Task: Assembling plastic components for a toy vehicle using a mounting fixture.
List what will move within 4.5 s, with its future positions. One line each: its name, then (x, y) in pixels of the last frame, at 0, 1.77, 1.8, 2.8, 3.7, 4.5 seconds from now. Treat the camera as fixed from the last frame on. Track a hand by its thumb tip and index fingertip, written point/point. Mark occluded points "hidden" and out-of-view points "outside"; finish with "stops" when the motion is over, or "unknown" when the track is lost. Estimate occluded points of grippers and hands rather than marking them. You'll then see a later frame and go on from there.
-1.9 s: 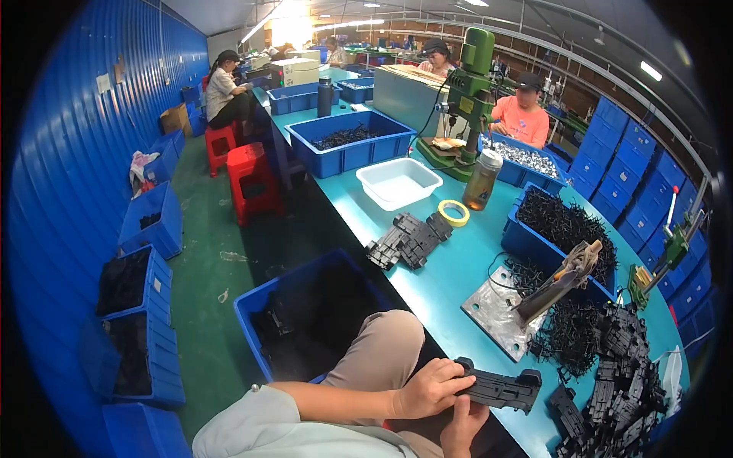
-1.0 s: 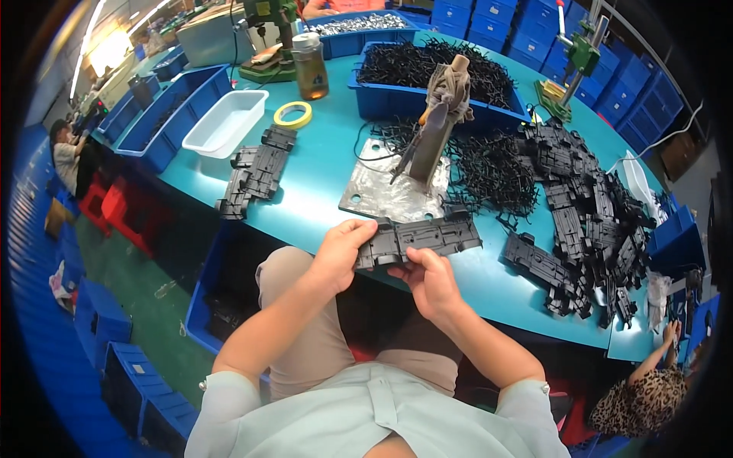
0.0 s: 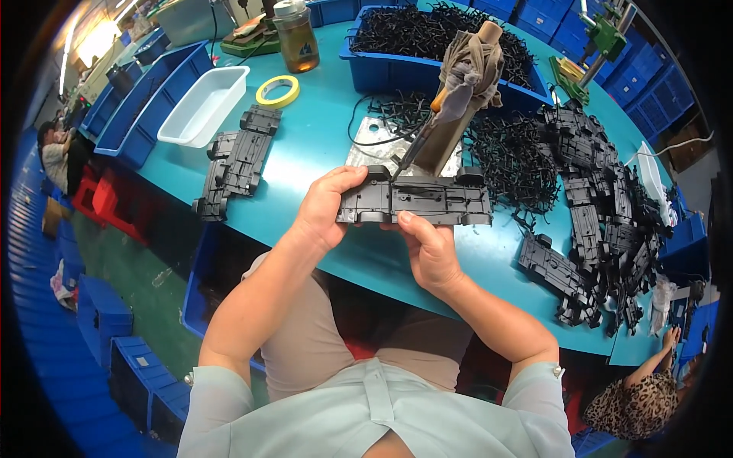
black plastic toy car chassis: (416, 200) (414, 199) (414, 199) (415, 199) (409, 195) (408, 187)
left hand: (357, 168)/(369, 171) (361, 164)/(372, 171) (361, 164)/(372, 171) (363, 164)/(372, 173) (360, 160)/(365, 169) (357, 151)/(364, 159)
right hand: (404, 215)/(393, 204) (403, 213)/(397, 196) (402, 214)/(396, 197) (402, 214)/(399, 196) (417, 203)/(399, 196) (412, 198)/(399, 191)

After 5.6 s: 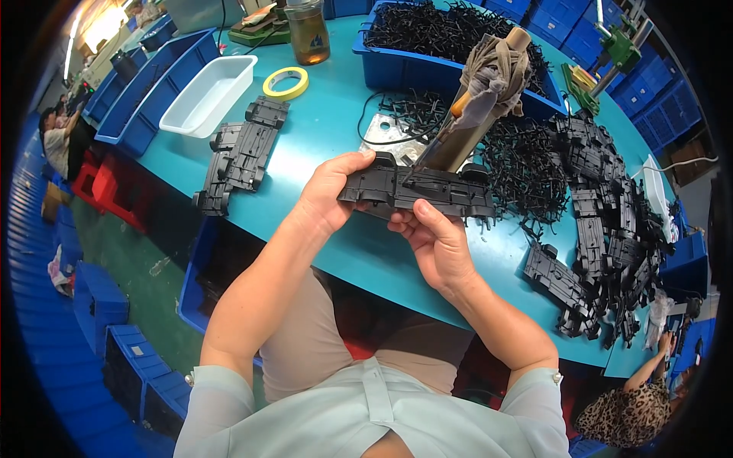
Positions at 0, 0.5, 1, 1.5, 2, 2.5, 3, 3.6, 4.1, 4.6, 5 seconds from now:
black plastic toy car chassis: (418, 189) (417, 189) (421, 189) (422, 192) (423, 195) (413, 214) (375, 263) (266, 300) (274, 320) (273, 347) (309, 327)
left hand: (369, 150)/(377, 158) (367, 150)/(375, 158) (371, 151)/(384, 159) (375, 149)/(384, 154) (376, 153)/(381, 159) (365, 186)/(370, 194) (330, 244)/(353, 243) (301, 277)/(338, 259) (294, 294)/(346, 266) (296, 324)/(351, 272) (302, 300)/(356, 260)

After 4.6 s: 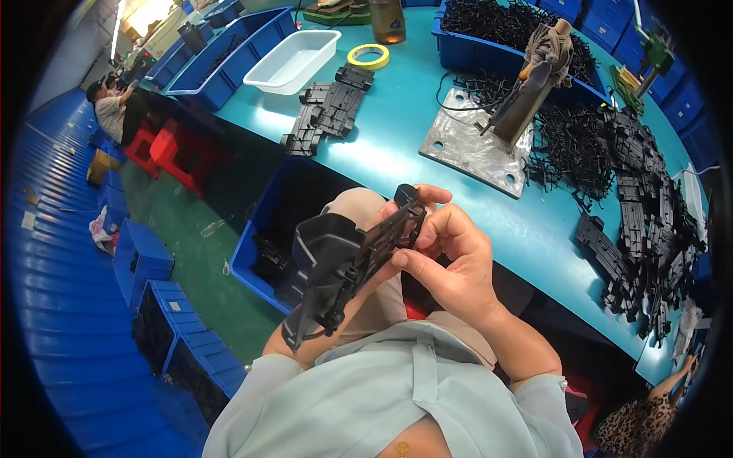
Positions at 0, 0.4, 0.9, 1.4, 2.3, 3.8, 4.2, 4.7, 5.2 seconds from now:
black plastic toy car chassis: (361, 254) (395, 242) (476, 203) (489, 173) (496, 146) stops
left hand: (393, 224)/(438, 195) (399, 206)/(441, 190) (436, 173)/(431, 176) (446, 142)/(449, 153) (452, 116)/(461, 127) stops
right hand: (399, 257)/(427, 245) (409, 244)/(426, 240) (462, 220)/(453, 201) (484, 179)/(467, 175) (502, 147)/(479, 145) (505, 142)/(477, 141) unknown

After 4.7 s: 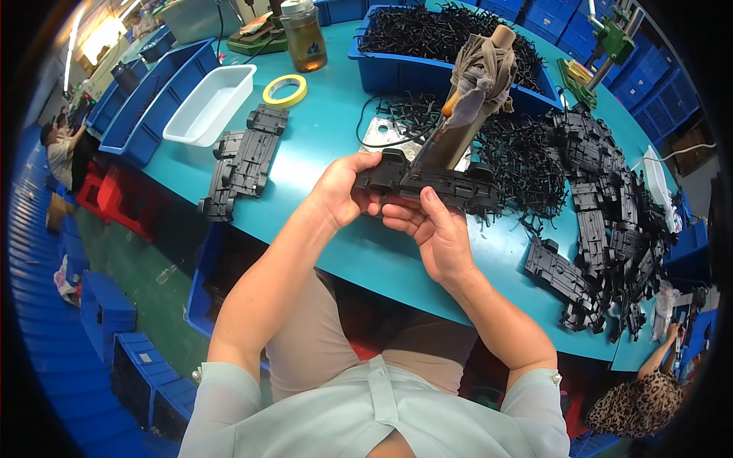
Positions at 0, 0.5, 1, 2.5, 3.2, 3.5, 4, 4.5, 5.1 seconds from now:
black plastic toy car chassis: (424, 184) (424, 184) (424, 185) (428, 228) (364, 333) (355, 335) (370, 334) (371, 354) (367, 357)
left hand: (375, 153)/(392, 163) (374, 152)/(390, 163) (372, 155)/(390, 167) (374, 218)/(384, 213) (326, 277)/(345, 270) (332, 293)/(343, 284) (362, 312)/(372, 302) (364, 312)/(367, 310) (356, 315)/(366, 317)

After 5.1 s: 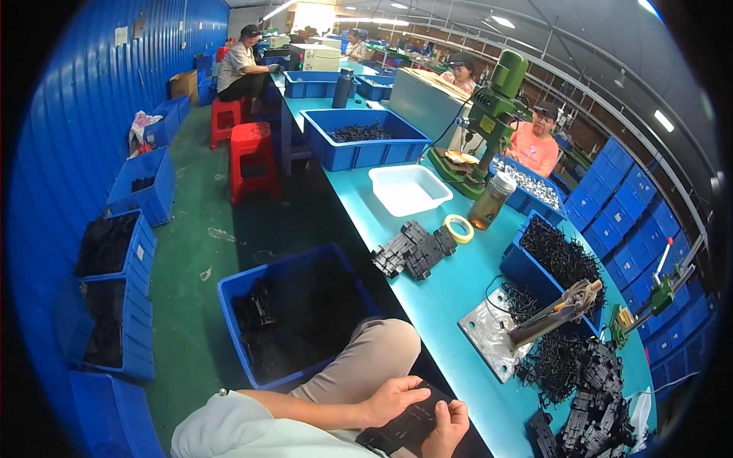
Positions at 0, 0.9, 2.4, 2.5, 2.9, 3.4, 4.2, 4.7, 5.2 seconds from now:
black plastic toy car chassis: (405, 424) (429, 404) (459, 407) (460, 407) (454, 386) (466, 373) (471, 369) stops
left hand: (427, 391)/(430, 397) (435, 382)/(444, 380) (467, 370)/(470, 370) (468, 369)/(470, 369) (475, 343)/(473, 346) (490, 331)/(489, 336) (494, 326)/(493, 335) (496, 325)/(495, 335) (499, 323)/(498, 337)
right hand: (441, 404)/(446, 404) (419, 406)/(448, 387) (492, 397)/(480, 385) (494, 396)/(481, 385) (496, 373)/(491, 367) (504, 365)/(500, 357) (512, 363)/(507, 357) stops

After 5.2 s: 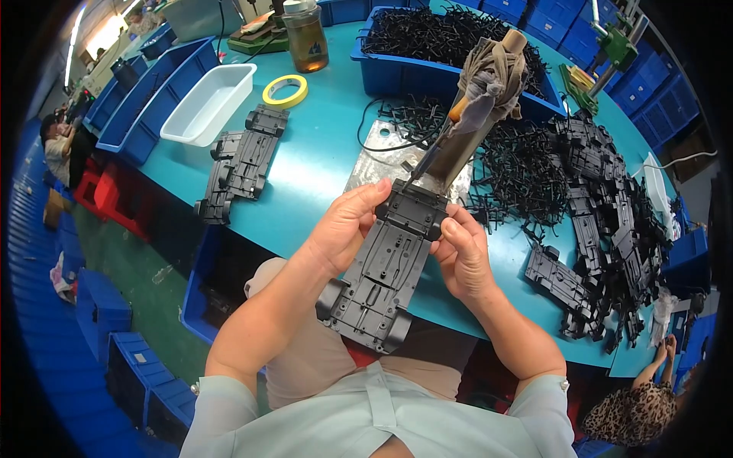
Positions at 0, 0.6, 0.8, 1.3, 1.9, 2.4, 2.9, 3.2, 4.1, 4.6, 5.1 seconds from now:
black plastic toy car chassis: (388, 262) (387, 262) (387, 261) (372, 254) (372, 255) (372, 255) (379, 251) (372, 256) (373, 255) (376, 266) (381, 289)
left hand: (385, 181)/(401, 196) (386, 181)/(396, 195) (384, 185)/(391, 195) (363, 185)/(378, 192) (361, 181)/(383, 190) (359, 179)/(382, 189) (364, 173)/(379, 184) (363, 180)/(380, 189) (362, 179)/(380, 188) (360, 198)/(362, 203) (369, 232)/(369, 236)
right hand: (446, 220)/(435, 211) (446, 221)/(434, 211) (441, 222)/(429, 211) (419, 211)/(408, 201) (423, 207)/(412, 196) (423, 205)/(411, 202) (427, 204)/(418, 194) (424, 208)/(413, 199) (424, 209)/(414, 200) (415, 220)/(407, 206) (406, 234)/(407, 242)

